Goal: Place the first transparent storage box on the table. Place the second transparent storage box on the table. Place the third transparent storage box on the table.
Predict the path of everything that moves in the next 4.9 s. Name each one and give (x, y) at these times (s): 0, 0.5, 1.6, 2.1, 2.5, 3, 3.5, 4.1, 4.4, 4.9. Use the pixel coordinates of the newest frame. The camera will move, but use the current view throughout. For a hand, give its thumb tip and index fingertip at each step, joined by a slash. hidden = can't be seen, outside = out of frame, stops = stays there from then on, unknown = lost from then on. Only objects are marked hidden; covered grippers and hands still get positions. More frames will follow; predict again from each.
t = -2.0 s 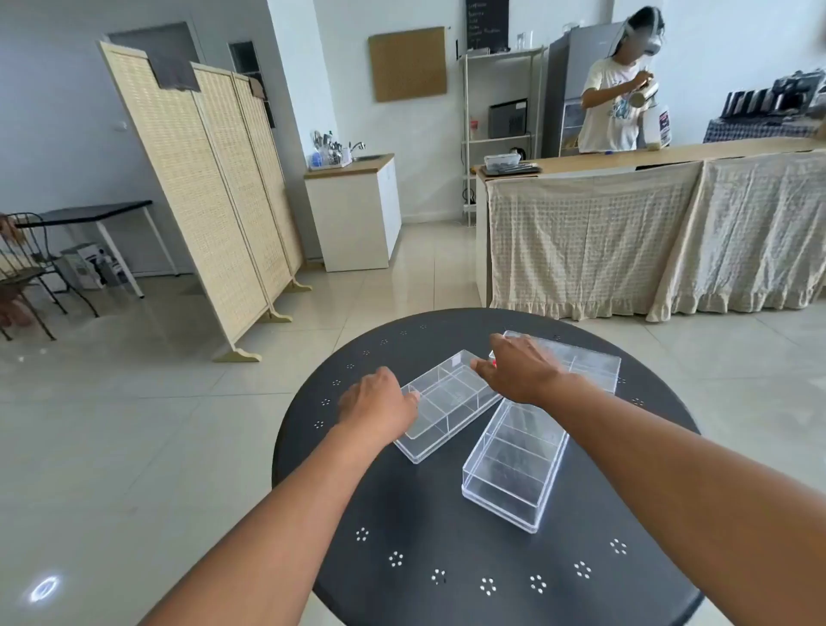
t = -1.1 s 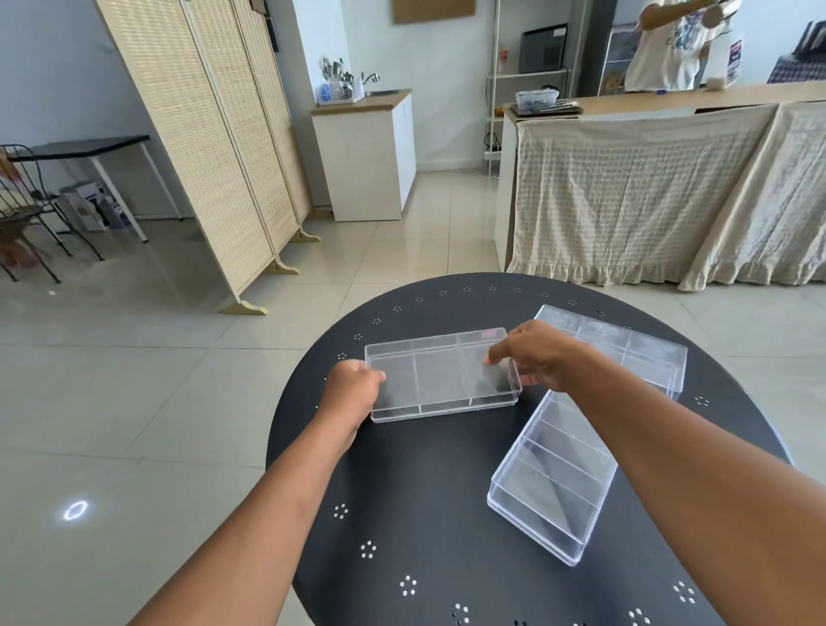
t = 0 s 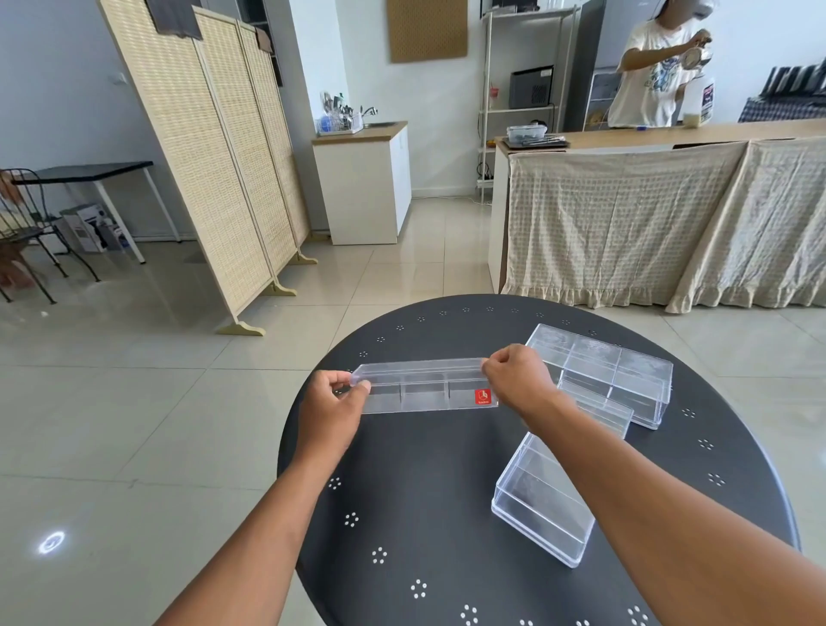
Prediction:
clear plastic storage box: (550, 490) (550, 490) (538, 466) (530, 420) (520, 455) (514, 462) stops
clear plastic storage box: (600, 372) (600, 372) (600, 372) (600, 372) (600, 372) (600, 372) (592, 372) (615, 353) (608, 351) (609, 373)
left hand: (362, 383)/(350, 378) (370, 403)/(364, 380) (471, 447)/(475, 465) (454, 449)/(442, 405) (452, 469)/(442, 463) (465, 407)/(457, 378) (542, 343)/(536, 343) (561, 338)/(559, 327) (549, 357)/(551, 334) (564, 352)/(552, 359)
right hand: (494, 372)/(504, 375) (502, 381)/(501, 370) (605, 457)/(610, 458) (615, 442)/(613, 404) (607, 451)/(606, 440) (657, 422)/(664, 415) (656, 376)/(667, 407) (683, 388)/(677, 360) (687, 385)/(689, 339) (681, 371)/(684, 362)

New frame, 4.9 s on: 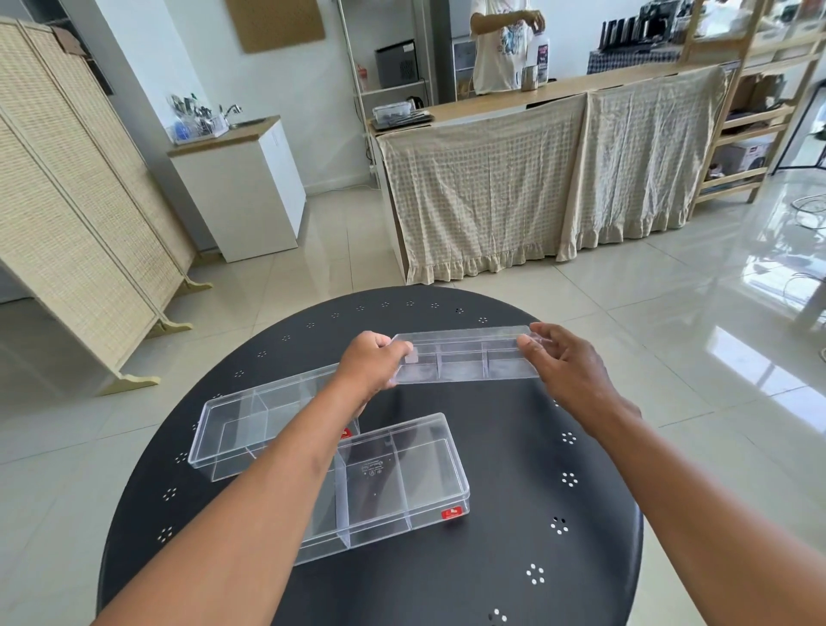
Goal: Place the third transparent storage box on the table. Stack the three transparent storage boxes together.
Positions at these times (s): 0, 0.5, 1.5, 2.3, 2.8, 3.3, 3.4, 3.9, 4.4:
clear plastic storage box: (265, 417) (265, 417) (271, 419) (261, 362) stops
clear plastic storage box: (374, 487) (374, 487) (374, 487) (374, 487) (374, 487) (374, 487) (377, 482) (284, 441) (259, 408)
left hand: (410, 349)/(400, 359) (393, 370)/(389, 362) (204, 445)/(197, 457) (199, 373)/(204, 382) (184, 404)/(195, 422) (248, 513)/(257, 517) (260, 523)/(270, 533) (171, 477)/(185, 492) (166, 428)/(179, 442)
right hand: (517, 342)/(526, 328) (521, 357)/(528, 336) (344, 382)/(341, 392) (324, 346)/(308, 343) (337, 328)/(339, 328) (445, 414)/(453, 438) (448, 433)/(468, 466) (364, 407)/(379, 442) (329, 378)/(344, 402)

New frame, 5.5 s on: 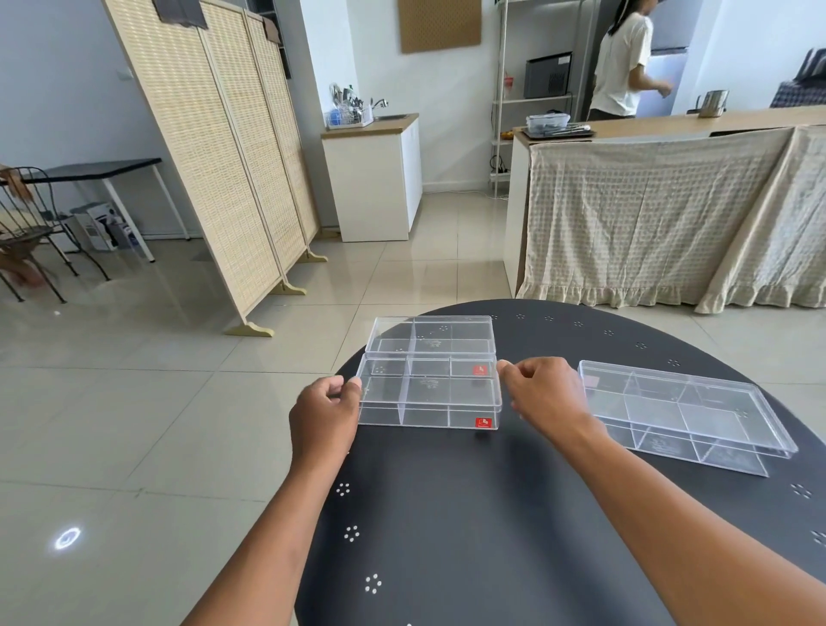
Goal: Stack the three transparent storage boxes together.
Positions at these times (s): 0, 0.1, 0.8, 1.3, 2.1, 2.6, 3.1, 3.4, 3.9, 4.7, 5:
clear plastic storage box: (681, 416) (681, 416) (674, 414) (670, 432) (621, 471) (504, 464) (410, 456) (421, 452) stops
left hand: (351, 379)/(352, 387) (356, 379)/(361, 381) (595, 402)/(587, 416) (604, 409)/(600, 431) (568, 477)/(549, 518) (415, 462)/(423, 486) (335, 438)/(336, 451) (348, 435)/(346, 449) (350, 423)/(347, 409) (353, 425)/(358, 405) (356, 426)/(375, 409)
right hand: (507, 359)/(523, 397) (529, 354)/(541, 391) (792, 404)/(800, 434) (746, 473)/(780, 420) (697, 428)/(725, 457) (611, 447)/(641, 493) (497, 450)/(512, 493) (501, 436)/(522, 477) (498, 425)/(505, 448) (490, 417)/(478, 419) (493, 418)/(482, 420)

